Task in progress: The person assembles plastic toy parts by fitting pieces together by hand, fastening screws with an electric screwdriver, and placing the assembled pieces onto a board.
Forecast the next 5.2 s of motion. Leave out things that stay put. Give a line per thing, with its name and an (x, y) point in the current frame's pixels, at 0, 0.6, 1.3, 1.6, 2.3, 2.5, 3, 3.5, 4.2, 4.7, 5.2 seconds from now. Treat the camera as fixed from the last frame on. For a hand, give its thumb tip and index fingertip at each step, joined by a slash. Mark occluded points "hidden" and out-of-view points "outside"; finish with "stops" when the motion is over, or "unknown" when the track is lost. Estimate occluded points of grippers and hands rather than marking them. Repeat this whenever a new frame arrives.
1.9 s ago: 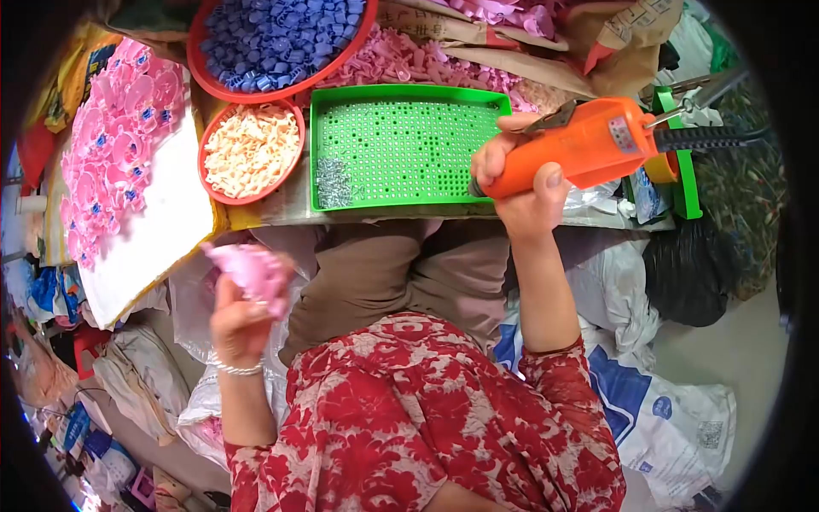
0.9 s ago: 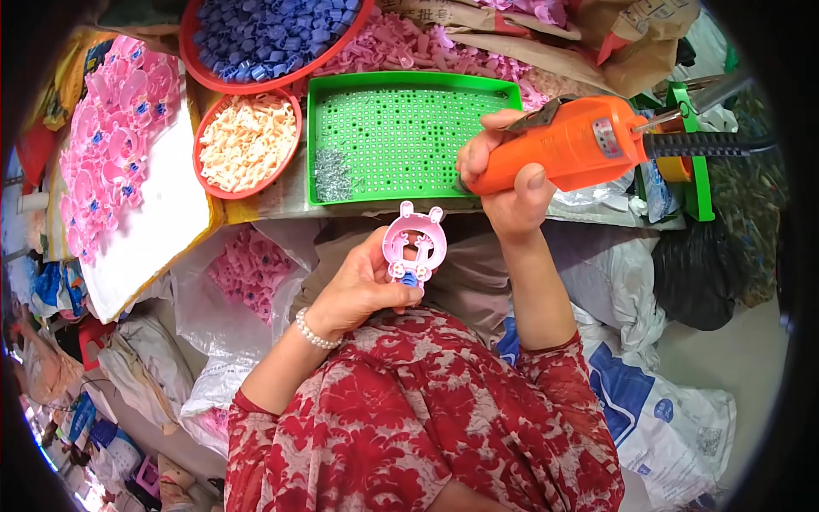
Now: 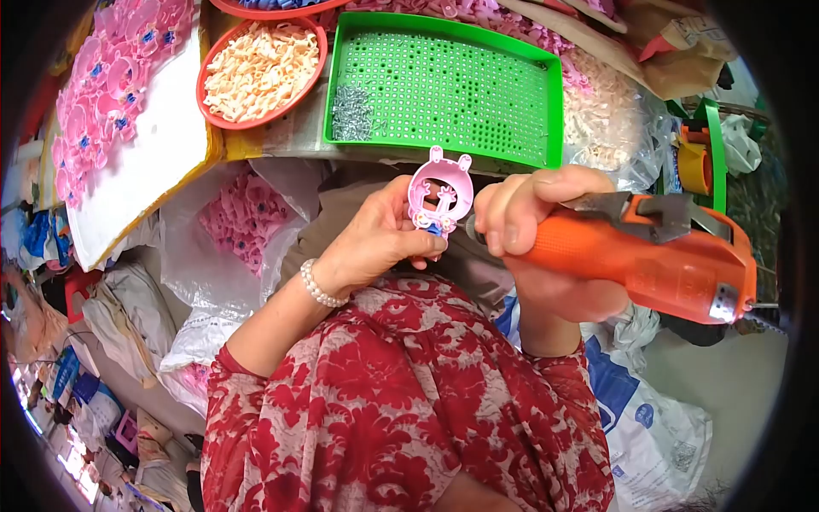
orange electric screwdriver: (633, 256) (604, 258) (673, 242) (625, 122) (613, 122) (633, 141) (613, 246) (594, 252) (579, 247) (589, 268) (588, 255)
pink eared toy shell with blue insert: (440, 193) (440, 190) (462, 202) (467, 206) (467, 199) (466, 198) (465, 196) (461, 199) (457, 195) (445, 206) (223, 231)
left hand: (448, 239)/(445, 197) (454, 237)/(449, 198) (466, 249)/(468, 209) (465, 249)/(463, 208) (464, 240)/(468, 206) (464, 239)/(466, 207) (466, 235)/(465, 214) (459, 242)/(461, 218) (462, 239)/(460, 218) (441, 248)/(446, 214) (239, 256)/(228, 237)
right hand: (631, 334)/(555, 177) (602, 309)/(516, 171) (676, 329)/(617, 156) (626, 151)/(540, 67) (614, 149)/(531, 69) (655, 184)/(559, 73) (623, 325)/(541, 178) (595, 318)/(515, 183) (572, 295)/(495, 173) (604, 336)/(528, 178) (586, 318)/(523, 163)

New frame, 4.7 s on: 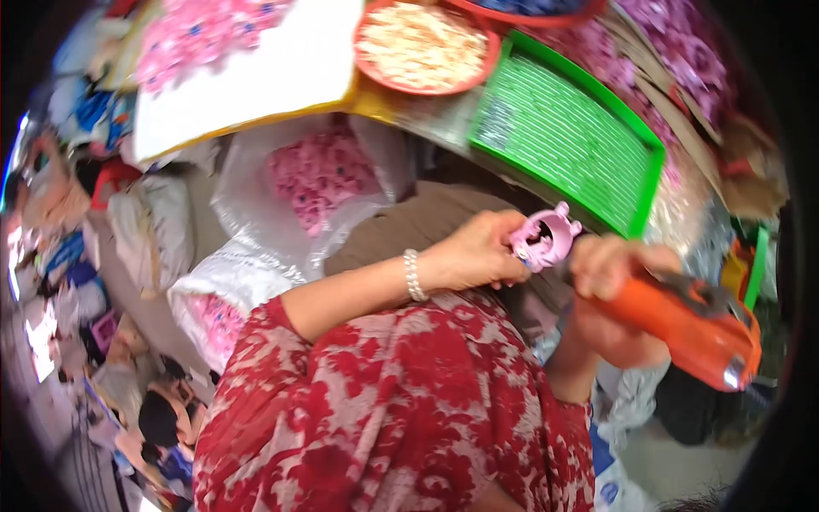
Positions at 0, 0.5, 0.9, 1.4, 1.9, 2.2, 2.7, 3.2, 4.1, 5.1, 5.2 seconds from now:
orange electric screwdriver: (672, 326) (675, 317) (675, 313) (682, 305) (680, 305) (678, 309) (678, 300) (690, 317) (703, 218) (708, 305) (700, 310)
pink eared toy shell with blue insert: (544, 239) (312, 177) hidden hidden hidden hidden hidden hidden hidden hidden hidden
pink eared toy shell with blue insert: hidden (166, 55) (166, 55) hidden hidden hidden (168, 32) (310, 49) (520, 225) (537, 216) (539, 214)
left hand: (529, 274)/(541, 247) (320, 209)/(314, 185) (212, 163)/(189, 153) (186, 15)/(166, 39) (203, 23)/(173, 40) (204, 24)/(175, 44) (202, 26)/(186, 26) (312, 100)/(319, 45) (520, 262)/(528, 234) (536, 252)/(539, 225) (538, 251)/(541, 223)
right hand: (662, 381)/(656, 249) (660, 362)/(655, 238) (652, 348)/(647, 230) (658, 335)/(647, 229) (657, 337)/(649, 236) (654, 341)/(647, 240) (658, 330)/(646, 228) (670, 345)/(667, 239) (690, 225)/(660, 154) (706, 372)/(708, 227) (691, 378)/(690, 231)

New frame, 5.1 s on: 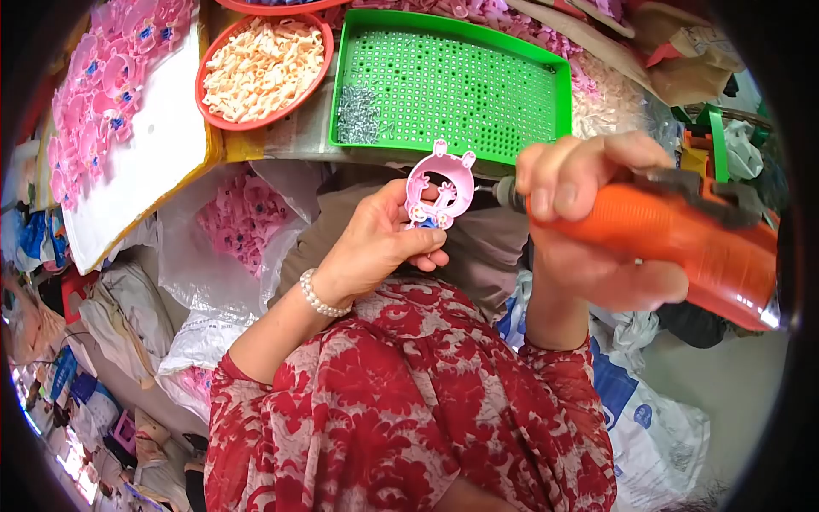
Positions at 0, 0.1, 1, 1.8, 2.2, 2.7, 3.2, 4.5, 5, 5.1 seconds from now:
orange electric screwdriver: (659, 239) (648, 252) (603, 272) (665, 154) (617, 128) (653, 162) (618, 245) (615, 290) (605, 289) (603, 289)
pink eared toy shell with blue insert: (439, 188) (440, 186) (438, 188) (466, 216) (462, 205) (465, 203) (467, 199) (420, 212) (218, 216) (217, 202)
left hand: (443, 231)/(441, 198) (445, 229)/(442, 196) (449, 230)/(445, 207) (462, 258)/(469, 224) (464, 250)/(465, 215) (463, 245)/(468, 217) (471, 241)/(471, 226) (422, 258)/(417, 224) (237, 232)/(227, 225) (229, 219)/(221, 209)
right hand: (682, 319)/(626, 137) (660, 337)/(597, 152) (598, 328)/(526, 188) (679, 216)/(600, 80) (614, 151)/(538, 72) (668, 222)/(588, 86) (625, 324)/(545, 174) (625, 378)/(590, 178) (595, 349)/(540, 182) (589, 343)/(533, 180)

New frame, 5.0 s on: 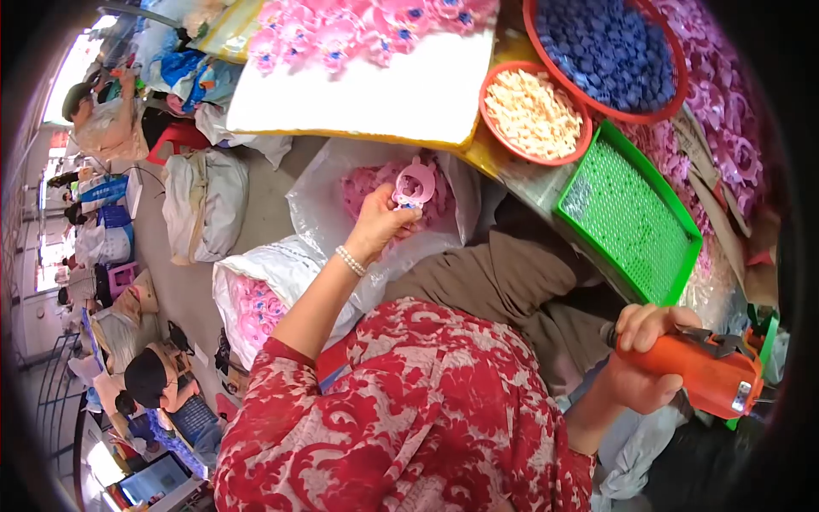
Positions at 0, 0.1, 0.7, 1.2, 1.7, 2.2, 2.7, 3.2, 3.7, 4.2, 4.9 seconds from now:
orange electric screwdriver: (691, 366) (694, 371) (711, 365) (710, 362) (754, 329) (735, 292) (728, 283) (729, 280) (735, 304) (710, 324) (696, 333)
pink eared toy shell with blue insert: (335, 47) (335, 47) (335, 47) (330, 51) (397, 146) (588, 283) (595, 289) (592, 286) stops
left hand: (421, 210)/(413, 199) (412, 195)/(406, 182) (327, 76)/(316, 88) (331, 54)/(315, 74) (389, 142)/(401, 133) (565, 303)/(580, 280) (579, 314)/(588, 299) (576, 310)/(587, 295) (579, 309)/(590, 292) (581, 308)/(590, 288) (584, 313)/(593, 294)
right hand: (676, 398)/(684, 303) (676, 392)/(681, 301) (683, 379)/(682, 288) (686, 374)/(687, 297) (729, 361)/(731, 280) (714, 294)/(705, 242) (711, 283)/(700, 234) (710, 279)/(700, 234) (728, 308)/(721, 252) (675, 413)/(689, 300) (672, 373)/(662, 283)

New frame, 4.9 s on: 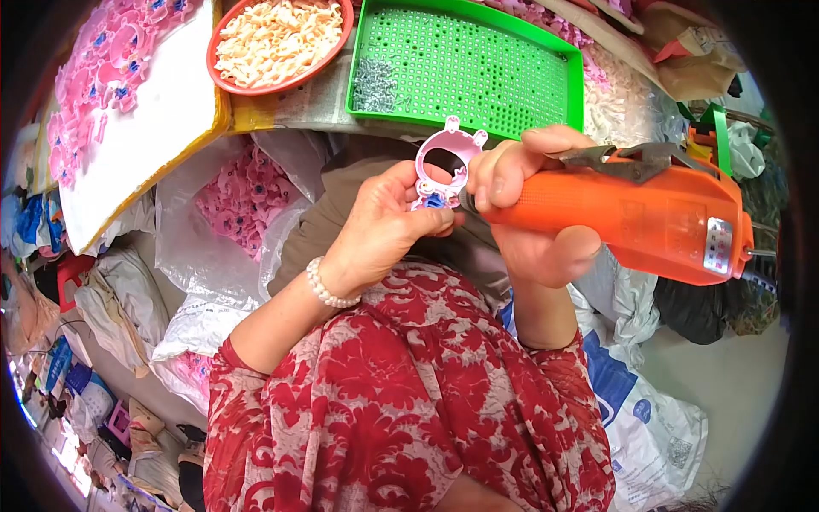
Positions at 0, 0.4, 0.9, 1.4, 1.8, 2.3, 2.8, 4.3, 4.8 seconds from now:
orange electric screwdriver: (621, 212) (610, 226) (693, 277) outside hidden hidden hidden hidden hidden
pink eared toy shell with blue insert: (447, 165) (444, 170) (448, 164) (453, 151) (451, 89) (433, 88) (415, 113) (399, 93) (394, 87)
left hand: (455, 209)/(455, 180) (453, 216)/(450, 192) (452, 213)/(452, 178) (442, 157)/(460, 159) (434, 91)/(460, 100) (425, 96)/(451, 99) (423, 144)/(444, 118) (425, 167)/(411, 103) (415, 160)/(401, 90)
right hand: (612, 255)/(526, 122) (599, 251)/(519, 145) (691, 316)/(644, 130) outside unknown

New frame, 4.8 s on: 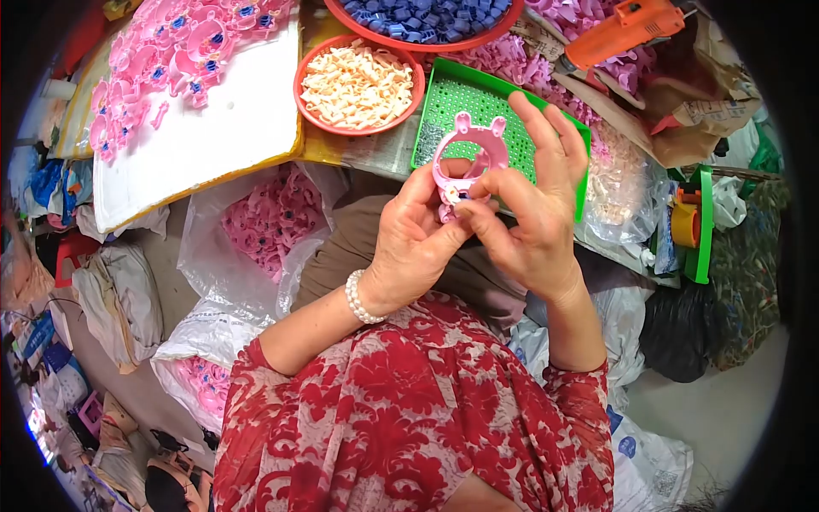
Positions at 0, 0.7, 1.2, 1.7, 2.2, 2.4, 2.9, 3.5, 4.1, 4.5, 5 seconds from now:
pink eared toy shell with blue insert: (468, 161) (476, 170) (479, 168) (485, 170) (477, 168) (470, 167) (471, 170) (458, 159) (417, 166) (247, 203) (201, 238)
left hand: (477, 216)/(470, 163) (479, 214)/(471, 160) (479, 225)/(475, 158) (484, 225)/(480, 160) (473, 216)/(465, 156) (470, 218)/(457, 159) (464, 214)/(454, 157) (461, 208)/(453, 151) (398, 184)/(421, 160) (238, 227)/(246, 183) (196, 261)/(194, 220)
right hand: (477, 200)/(489, 189) (469, 206)/(487, 207) (472, 202)/(487, 198) (488, 199)/(499, 193) (487, 200)/(495, 205) (485, 197)/(494, 203) (474, 196)/(485, 200) (508, 184)/(509, 177) (488, 174)/(483, 169) (248, 71)/(238, 67) (155, 124)/(156, 120)

